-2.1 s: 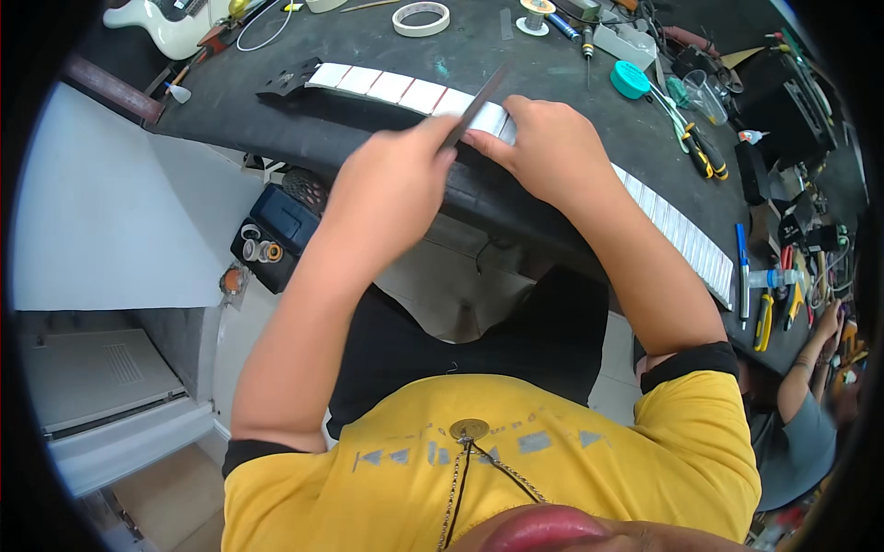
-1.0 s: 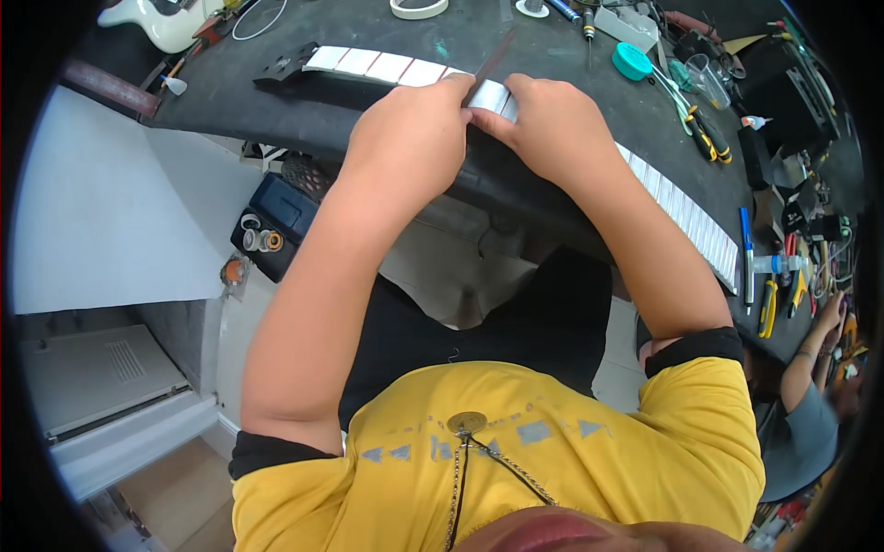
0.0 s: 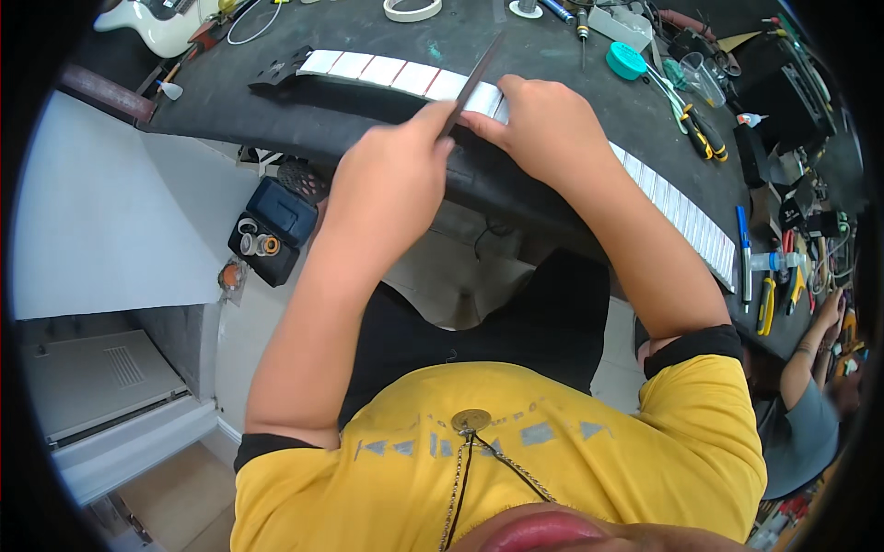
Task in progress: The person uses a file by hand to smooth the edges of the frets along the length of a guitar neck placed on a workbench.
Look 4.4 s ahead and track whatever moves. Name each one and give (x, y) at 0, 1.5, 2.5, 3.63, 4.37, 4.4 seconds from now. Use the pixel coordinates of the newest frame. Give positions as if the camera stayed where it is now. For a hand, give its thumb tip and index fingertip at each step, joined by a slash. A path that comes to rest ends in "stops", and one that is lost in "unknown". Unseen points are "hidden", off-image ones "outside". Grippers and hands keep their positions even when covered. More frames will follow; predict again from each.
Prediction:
long metal hand file: (461, 101) (475, 87) (472, 95) (402, 157) (432, 81) (436, 74)
left hand: (429, 166)/(441, 117) (448, 133)/(454, 94) (442, 154)/(447, 117) (363, 260)/(372, 204) (404, 127)/(411, 90) (404, 126)/(411, 89)
right hand: (467, 120)/(515, 105) (470, 121)/(520, 110) (478, 126)/(522, 109) (438, 118)/(487, 94) (430, 116)/(479, 104) (430, 116)/(479, 105)

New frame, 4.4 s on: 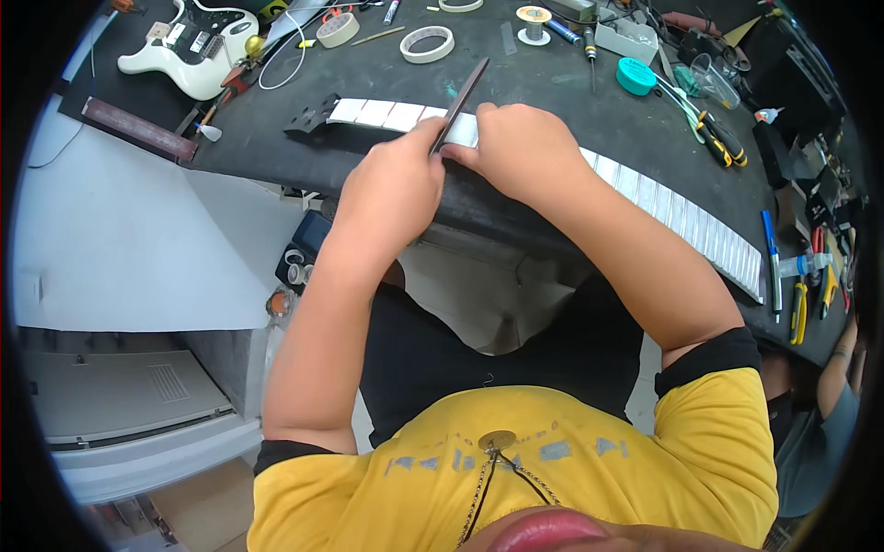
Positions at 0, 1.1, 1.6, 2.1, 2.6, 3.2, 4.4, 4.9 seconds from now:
long metal hand file: (450, 116) (451, 130) (451, 125) (452, 122) (453, 120) (441, 161) (405, 250) (421, 201)
left hand: (426, 168)/(430, 132) (425, 192)/(432, 152) (425, 180)/(433, 138) (423, 178)/(428, 140) (431, 169)/(434, 135) (419, 225)/(424, 182) (375, 328)/(380, 279) (390, 273)/(396, 231)

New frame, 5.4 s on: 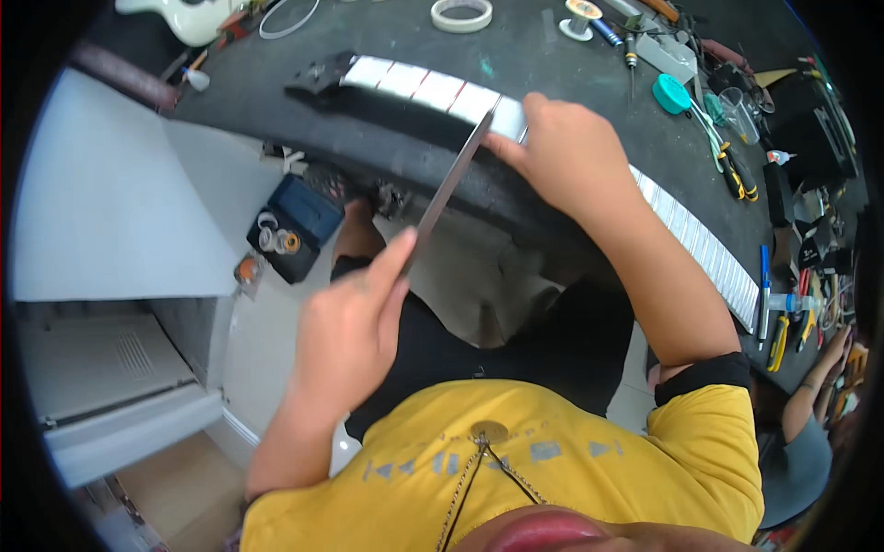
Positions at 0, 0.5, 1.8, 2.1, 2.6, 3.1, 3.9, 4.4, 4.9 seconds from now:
long metal hand file: (445, 192) (448, 189) (491, 110) (463, 156) (448, 177) (441, 200) (491, 101) (393, 240) (443, 114)
left hand: (399, 279)/(412, 228) (404, 279)/(418, 224) (459, 159)/(466, 127) (420, 232)/(436, 184) (411, 246)/(422, 202) (403, 273)/(417, 217) (471, 139)/(478, 104) (370, 328)/(367, 275) (409, 190)/(425, 143)

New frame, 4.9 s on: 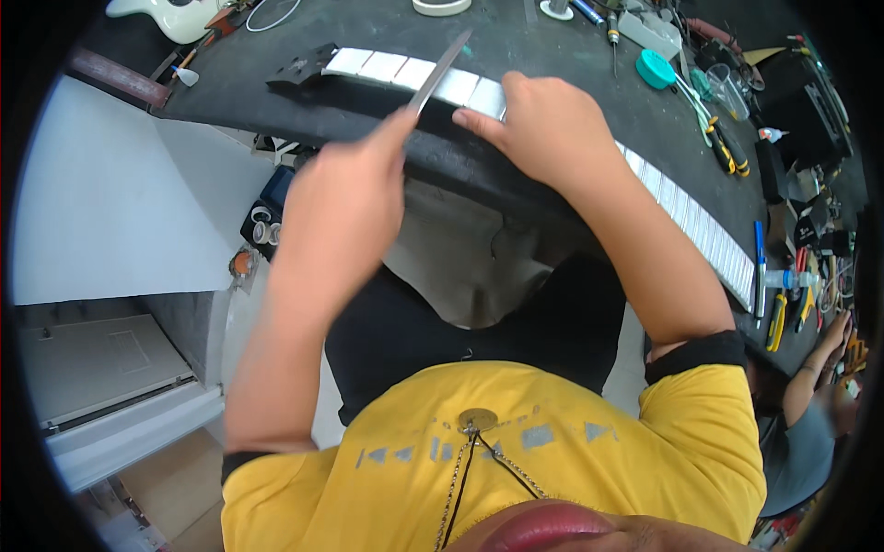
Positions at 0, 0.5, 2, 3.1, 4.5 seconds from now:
long metal hand file: (424, 92) (417, 106) (420, 103) (424, 84) (381, 175)
left hand: (392, 167)/(408, 121) (386, 180)/(400, 132) (383, 170)/(399, 121) (400, 128)/(412, 91) (359, 270)/(362, 214)
right hand: (467, 119)/(521, 110) (466, 122)/(518, 110) (464, 118)/(515, 113) (459, 119)/(512, 113) (450, 114)/(500, 113)

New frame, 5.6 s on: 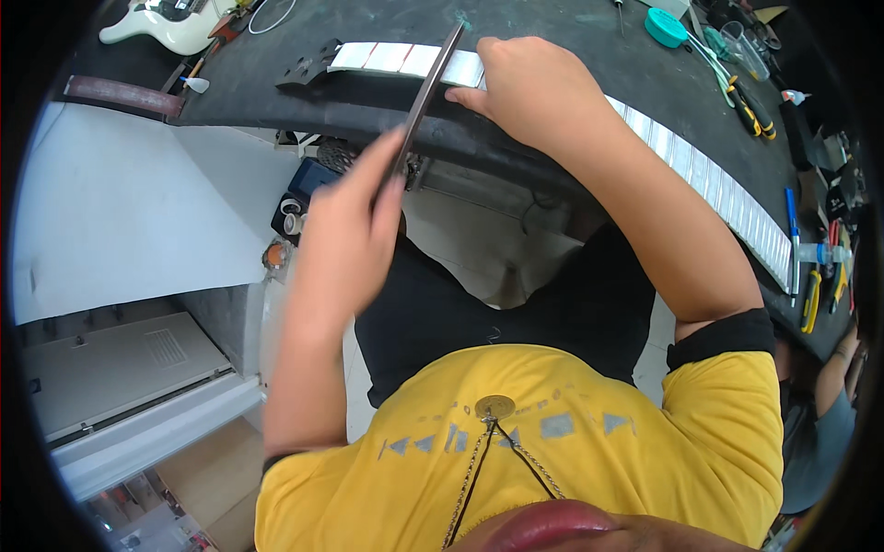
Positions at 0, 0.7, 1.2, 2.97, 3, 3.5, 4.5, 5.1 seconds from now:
long metal hand file: (418, 108) (424, 67) (385, 156) (396, 156) (397, 154) (395, 164) (417, 116) (401, 154)
left hand: (389, 188)/(394, 140) (403, 121)/(405, 82) (355, 265)/(361, 217) (377, 234)/(376, 189) (378, 229)/(377, 183) (371, 241)/(371, 188) (400, 185)/(400, 139) (384, 237)/(381, 188)

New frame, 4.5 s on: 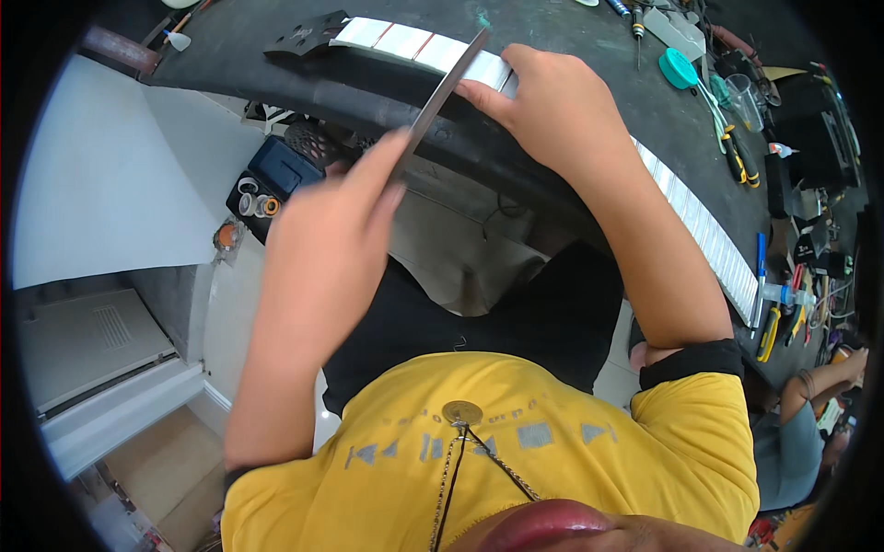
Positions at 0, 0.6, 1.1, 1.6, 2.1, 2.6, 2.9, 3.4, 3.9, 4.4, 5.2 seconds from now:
long metal hand file: (430, 112) (405, 151) (416, 134) (393, 155) (418, 69) (412, 70) (410, 76) (419, 71) (408, 88) (401, 108) (426, 63)
left hand: (397, 184)/(406, 133) (372, 240)/(378, 185) (373, 230)/(381, 171) (349, 278)/(353, 206) (377, 142)/(396, 92) (376, 131)/(392, 79) (370, 150)/(385, 101) (375, 146)/(392, 87) (368, 165)/(386, 108) (357, 197)/(373, 136) (390, 124)/(405, 80)
right hand: (464, 88)/(516, 81) (462, 88)/(516, 84) (460, 87)/(513, 81) (475, 102)/(532, 92) (456, 91)/(508, 86) stops

